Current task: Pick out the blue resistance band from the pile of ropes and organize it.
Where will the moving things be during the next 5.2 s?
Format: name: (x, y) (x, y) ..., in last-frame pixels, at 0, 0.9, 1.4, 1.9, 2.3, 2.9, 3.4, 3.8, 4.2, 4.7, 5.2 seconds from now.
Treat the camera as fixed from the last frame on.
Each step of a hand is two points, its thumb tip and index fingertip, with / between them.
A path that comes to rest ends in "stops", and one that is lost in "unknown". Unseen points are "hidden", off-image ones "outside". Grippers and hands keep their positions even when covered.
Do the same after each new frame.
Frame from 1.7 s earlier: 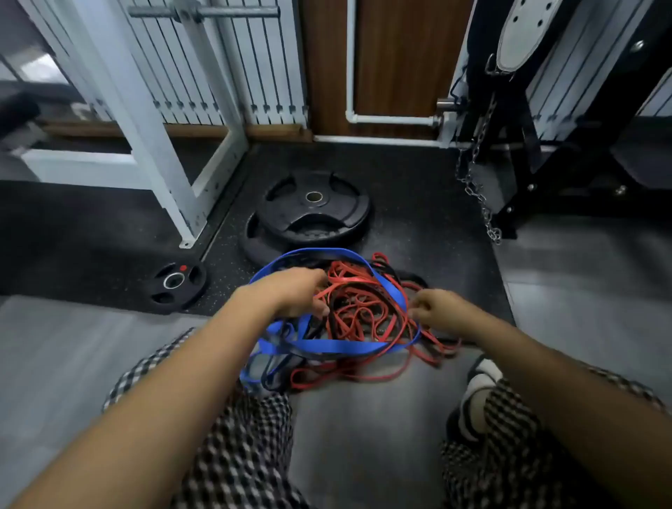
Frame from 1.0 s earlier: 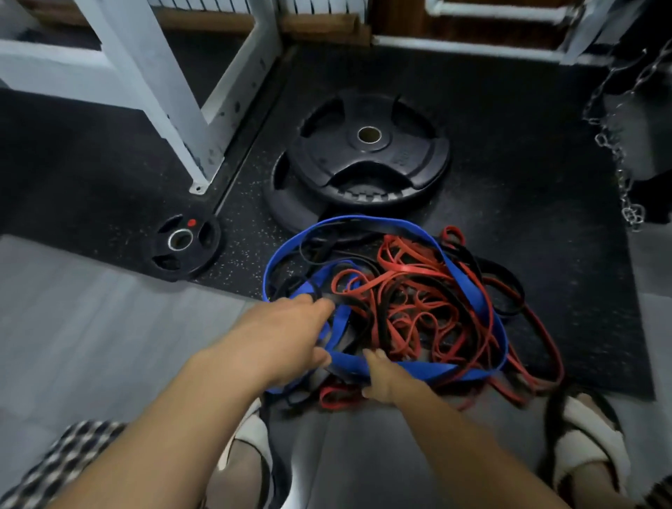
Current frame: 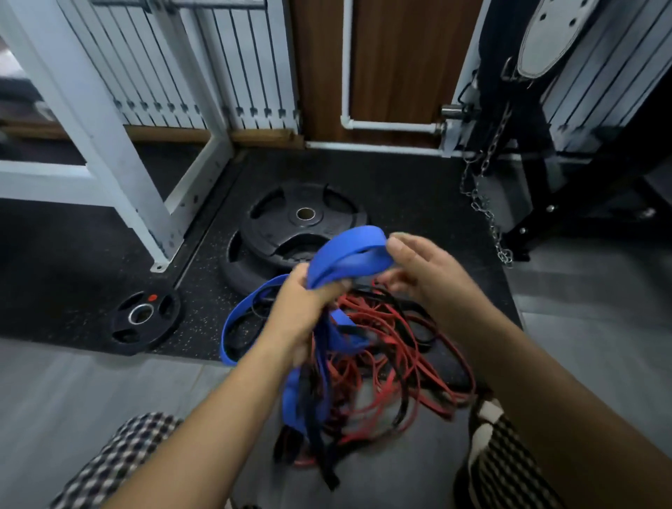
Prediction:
blue resistance band: (336, 273) (354, 290) (341, 298) (396, 263) (371, 268) (354, 282) (399, 236) (398, 263) (438, 252) (438, 311) (391, 322)
black resistance band: (331, 420) (331, 420) (331, 420) (331, 420) (331, 420) (331, 420) (331, 420) (361, 408) (375, 430) (365, 375) (278, 316)
left hand: (347, 285)/(340, 275) (357, 345)/(355, 320) (354, 245)/(357, 239) (353, 319)/(351, 320) (336, 250)/(323, 216) (297, 232)/(317, 235) (355, 296)/(354, 289) (359, 347)/(376, 344) (383, 396)/(399, 381) (360, 313)/(359, 299) (214, 213)/(207, 212)
right hand: (384, 240)/(375, 240) (362, 234)/(349, 248) (320, 331)/(318, 333) (442, 186)/(422, 195) (404, 269)/(407, 270) (364, 248)/(354, 251) (424, 205)/(418, 206) (415, 219)/(410, 218) (442, 200)/(429, 191) (440, 260)/(432, 264) (422, 279)/(418, 284)

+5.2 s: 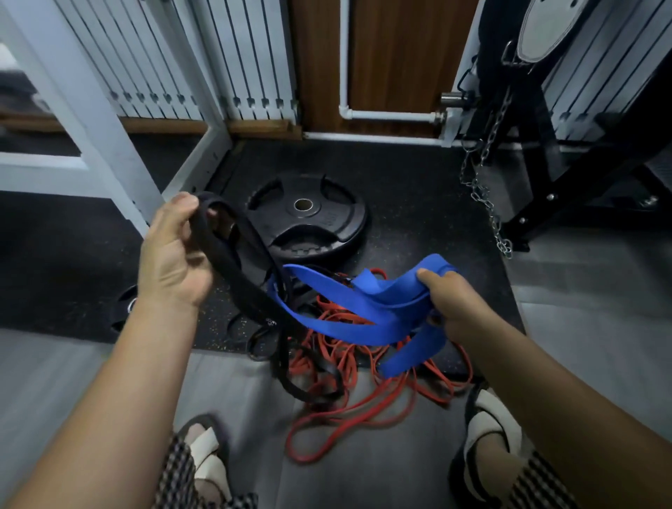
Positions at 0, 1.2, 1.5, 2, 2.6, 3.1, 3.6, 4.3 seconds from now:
blue resistance band: (383, 310) (403, 225) (415, 240) (367, 290) (373, 310) (359, 366) (355, 408) (355, 408)
black resistance band: (262, 299) (329, 381) (338, 389) (362, 342) hidden hidden (458, 200) (414, 243)
left hand: (202, 200)/(194, 198) (356, 338)/(350, 333) (358, 348)/(351, 346) (355, 216)/(358, 206) outside outside (403, 19)/outside outside
right hand: (416, 267)/(412, 272) (454, 197)/(417, 199) (474, 208)/(448, 206) (412, 266)/(394, 272) (418, 288)/(415, 296) (414, 315)/(428, 325) (377, 245)/(367, 247) (333, 289)/(345, 226)

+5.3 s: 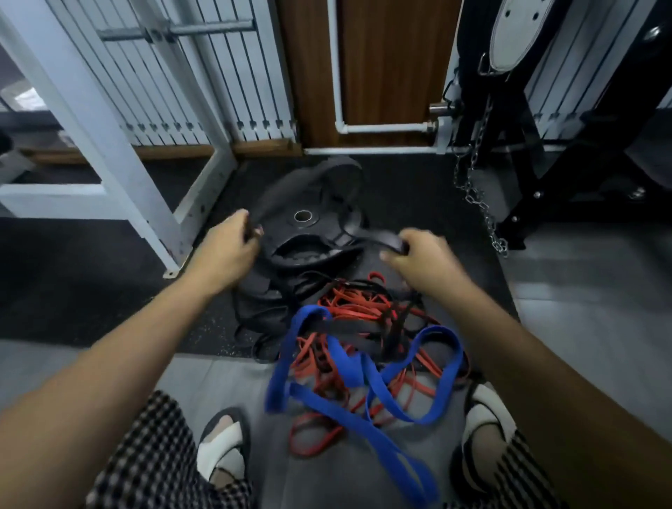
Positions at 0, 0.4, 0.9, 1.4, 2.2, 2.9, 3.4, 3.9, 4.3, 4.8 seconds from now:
blue resistance band: (362, 394) (362, 394) (362, 394) (362, 394) (362, 394) (362, 394) (366, 408) (371, 424) (337, 329) (367, 299)
black resistance band: (320, 215) (335, 196) (325, 265) (256, 304) (152, 374) stops
left hand: (244, 213)/(249, 218) (244, 217)/(244, 208) (319, 237)/(293, 197) (204, 294)/(208, 253) (103, 323)/(77, 283) (239, 339)/(237, 315) (263, 340)/(262, 316) (269, 342)/(267, 318) (288, 337)/(277, 279) (358, 351)/(341, 277)
right hand: (382, 251)/(398, 258) (378, 269)/(396, 272) (320, 272)/(318, 275) (281, 288)/(275, 298) (270, 335)/(272, 337) (354, 361)/(360, 362) (354, 441)/(371, 411) (367, 446)/(375, 441) (342, 321)/(340, 314) (370, 218)/(390, 214)

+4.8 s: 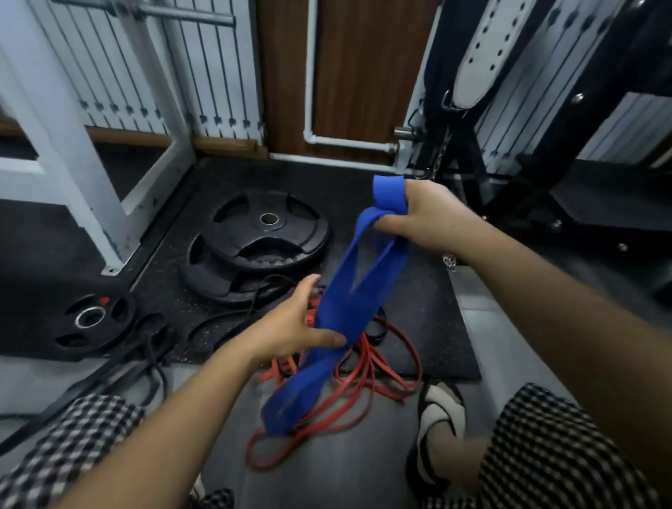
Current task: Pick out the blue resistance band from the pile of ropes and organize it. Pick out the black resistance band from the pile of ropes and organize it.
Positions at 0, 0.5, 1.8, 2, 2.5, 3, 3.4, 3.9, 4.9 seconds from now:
blue resistance band: (352, 299) (498, 234) (449, 322) stops
black resistance band: (262, 304) (262, 304) (294, 289) (295, 284) (264, 309) (328, 244) (306, 270) (293, 228) (270, 266)
left hand: (353, 347)/(330, 276) (341, 356)/(339, 318) (262, 354)/(266, 317) (266, 348)/(270, 312) (288, 358)/(288, 297) (298, 286)/(299, 279) (308, 237)/(313, 226) (265, 238)/(298, 262) (248, 213)/(245, 217)
right hand: (372, 220)/(389, 218) (518, 181)/(520, 185) (371, 339)/(374, 335) (342, 320)/(350, 321) (266, 323)/(284, 334) (408, 184)/(388, 203) (274, 313)/(277, 281) (274, 217)/(279, 227) (261, 310)/(264, 297)

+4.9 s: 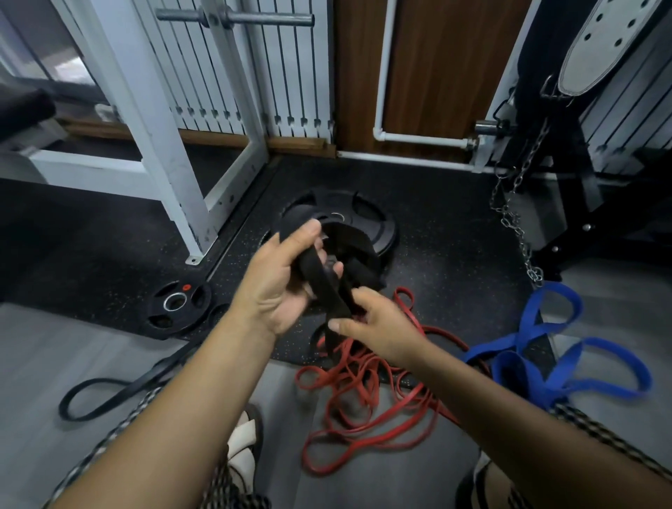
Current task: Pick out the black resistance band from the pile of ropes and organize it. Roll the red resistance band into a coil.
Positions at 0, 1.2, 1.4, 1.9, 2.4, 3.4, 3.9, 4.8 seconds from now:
black resistance band: (336, 273) (369, 303) (361, 343) (255, 345) (191, 346) stops
red resistance band: (373, 388) (373, 388) (373, 388) (373, 388) (373, 388) (373, 388) (372, 366) (390, 324)
left hand: (323, 224)/(320, 226) (365, 300)/(370, 254) (352, 329)/(379, 260) (211, 285)/(224, 260) (120, 327)/(100, 290) (332, 334)/(335, 300) (330, 333)/(333, 295) (413, 360)/(405, 295)
right hand: (327, 322)/(331, 308) (426, 241)/(420, 250) (358, 313)/(375, 329) (198, 287)/(216, 300) (238, 341)/(250, 350) (397, 361)/(388, 331) (359, 346)/(364, 352) (463, 181)/(431, 193)

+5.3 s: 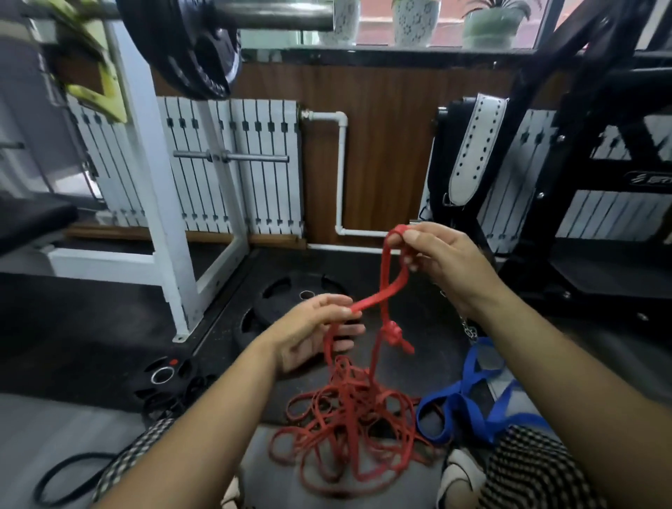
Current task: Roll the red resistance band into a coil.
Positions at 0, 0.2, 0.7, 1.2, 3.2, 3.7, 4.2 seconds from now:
red resistance band: (378, 331) (393, 332) (429, 344) (405, 311) (395, 245) (373, 263) (354, 278)
left hand: (353, 310)/(356, 302) (335, 296)/(356, 336) (375, 313)/(385, 301) (407, 280)/(416, 269) (398, 183)/(400, 189) unknown
right hand: (398, 234)/(386, 241) (391, 209)/(372, 221) (476, 242)/(465, 260) (398, 304)/(399, 303) (432, 198)/(429, 205) unknown

